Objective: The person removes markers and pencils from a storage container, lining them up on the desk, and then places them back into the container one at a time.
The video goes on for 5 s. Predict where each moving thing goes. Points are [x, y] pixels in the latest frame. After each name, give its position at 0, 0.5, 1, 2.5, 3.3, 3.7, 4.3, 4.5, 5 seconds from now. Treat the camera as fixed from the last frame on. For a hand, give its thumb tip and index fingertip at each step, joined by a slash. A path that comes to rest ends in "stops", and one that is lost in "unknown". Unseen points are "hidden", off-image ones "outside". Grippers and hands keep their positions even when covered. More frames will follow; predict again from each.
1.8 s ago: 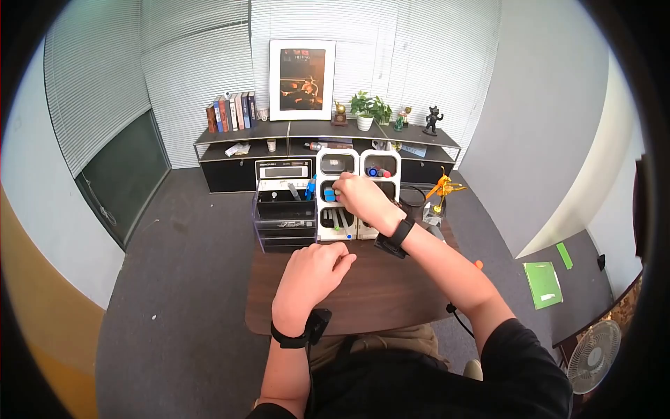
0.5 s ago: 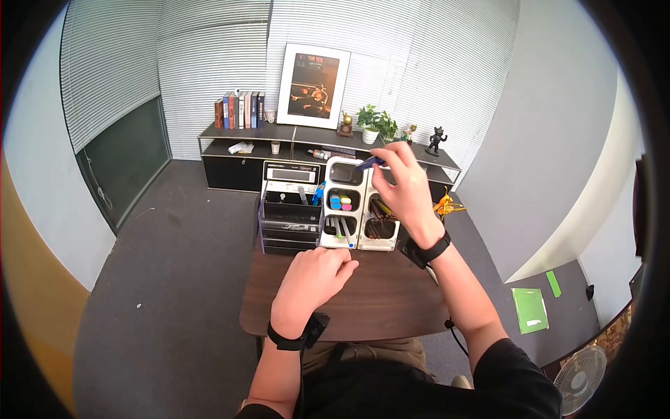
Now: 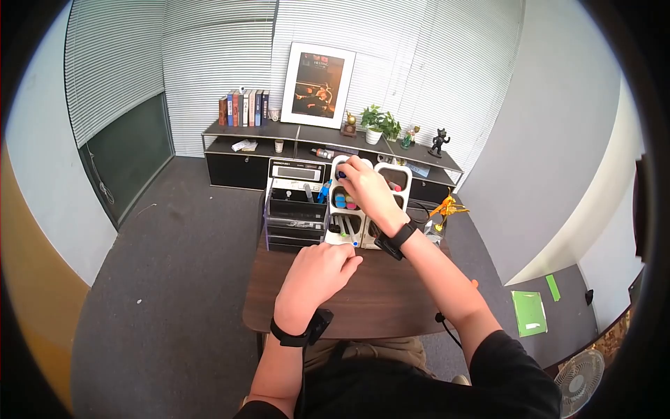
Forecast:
black-capped marker: hidden hidden [392, 169] [353, 178] stops
red-capped marker: [396, 186] hidden hidden [386, 187] [368, 177] [359, 180] stops
right hand: [344, 182]/[340, 170] [385, 179]/[384, 174] [392, 174]/[394, 166] [385, 190]/[389, 185] [369, 180]/[370, 172] [376, 183]/[370, 175] [389, 226]/[386, 213] stops

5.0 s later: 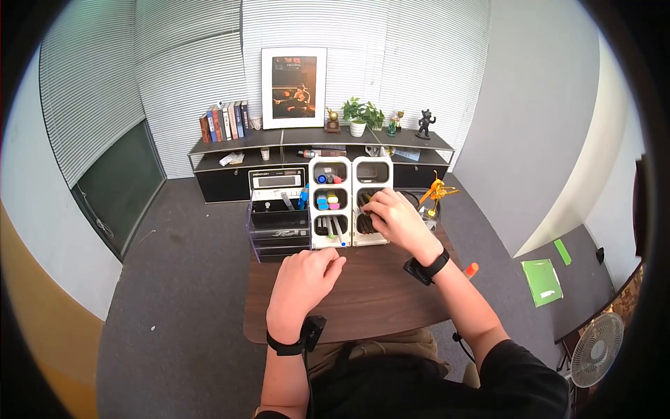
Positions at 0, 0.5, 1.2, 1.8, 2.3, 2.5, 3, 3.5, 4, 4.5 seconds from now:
olive colored pencil: [364, 207] [373, 195] [365, 180] [366, 179] [366, 179] [366, 179] [366, 179] [366, 179] hidden hidden
green colored pencil: hidden hidden hidden hidden [372, 202] [372, 201] [376, 196] [386, 177] [371, 180] [369, 180]
right hand: [374, 219]/[368, 210] [384, 196]/[385, 190] [373, 186]/[372, 179] [386, 214]/[381, 204] [379, 214]/[378, 207] [380, 212]/[379, 204] [386, 201]/[387, 195] [401, 180]/[402, 173] [382, 192]/[380, 183] [388, 215]/[385, 202]

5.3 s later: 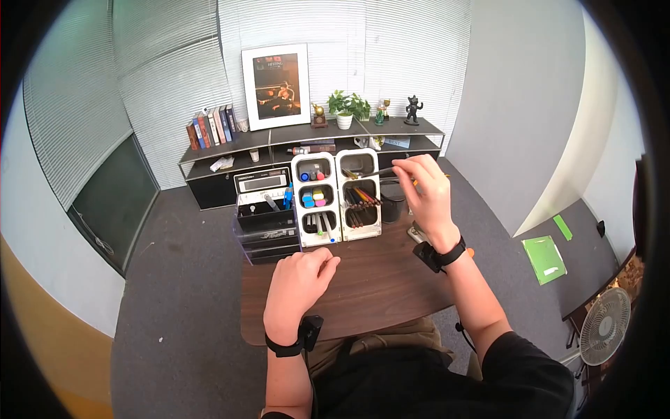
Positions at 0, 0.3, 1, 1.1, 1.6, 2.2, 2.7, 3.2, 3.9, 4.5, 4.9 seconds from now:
dark green colored pencil: [378, 172] [363, 171] [355, 173] [354, 174] [354, 174] [354, 174] [354, 174] hidden hidden hidden hidden
yellow colored pencil: [362, 195] [362, 195] [362, 195] [362, 195] [362, 195] [362, 194] [363, 192] [368, 172] [357, 174] stops
brown colored pencil: hidden hidden hidden hidden hidden hidden hidden hidden hidden [375, 197] [384, 187]
right hand: [394, 172]/[396, 165] [376, 173]/[377, 166] [374, 182]/[367, 172] [374, 183]/[365, 173] [380, 190]/[371, 180] [370, 209]/[367, 196] [376, 200]/[374, 193] [383, 174]/[385, 167] [377, 185]/[371, 175] [384, 208]/[382, 198] [395, 192]/[396, 185]

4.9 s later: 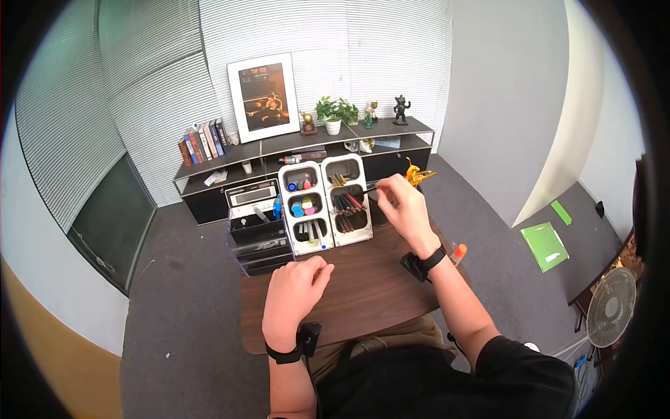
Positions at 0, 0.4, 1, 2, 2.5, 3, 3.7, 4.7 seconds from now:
brown colored pencil: [367, 191] [367, 172] [347, 180] [345, 180] hidden hidden hidden hidden
blue colored pencil: hidden hidden hidden [362, 203] [378, 169] [349, 179] stops
right hand: [379, 195]/[379, 188] [381, 176]/[385, 167] [356, 184]/[354, 177] [371, 208]/[370, 202] [395, 170]/[399, 165] [360, 183]/[359, 178] [361, 188]/[356, 177] [353, 188]/[352, 178]

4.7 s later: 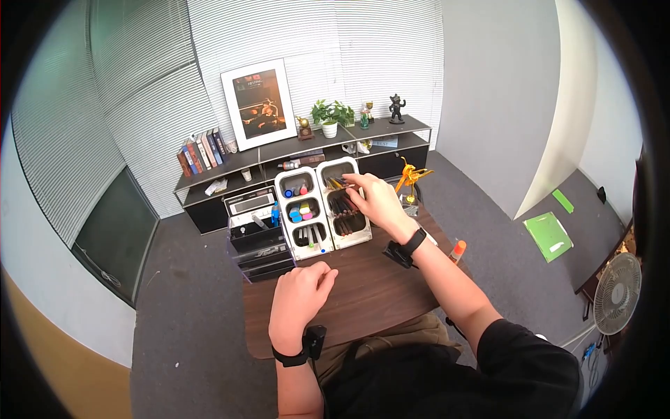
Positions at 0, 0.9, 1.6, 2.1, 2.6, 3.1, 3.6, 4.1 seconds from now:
dark gray colored pencil: hidden hidden hidden hidden hidden [365, 198] [366, 172] [351, 181]
right hand: [350, 191]/[348, 181] [341, 193]/[340, 185] [368, 199]/[364, 181] [350, 184]/[350, 178] [364, 193]/[358, 185] [372, 202]/[372, 196] [378, 176]/[380, 169] [357, 188]/[356, 181]

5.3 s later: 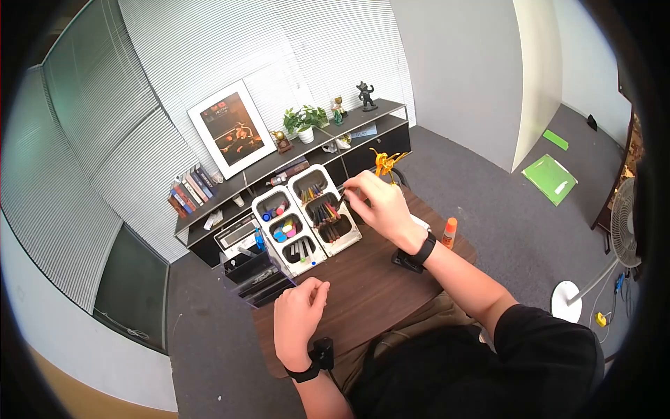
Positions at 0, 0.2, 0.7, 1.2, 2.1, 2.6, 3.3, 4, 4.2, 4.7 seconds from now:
black colored pencil: [341, 199] [338, 187] [321, 189] [319, 189] hidden hidden hidden hidden hidden hidden
red colored pencil: [331, 211] [331, 211] [331, 211] [331, 211] [336, 174] [321, 187] stops
yellow-green colored pencil: hidden hidden hidden hidden hidden hidden hidden hidden [333, 215] [338, 202]
right hand: [348, 194]/[349, 187] [351, 184]/[354, 176] [331, 191]/[333, 186] [343, 202]/[337, 193] [349, 176]/[350, 165] [332, 189]/[328, 182] [329, 189]/[327, 182] [343, 201]/[339, 194] [343, 227]/[339, 214] [351, 195]/[349, 189]

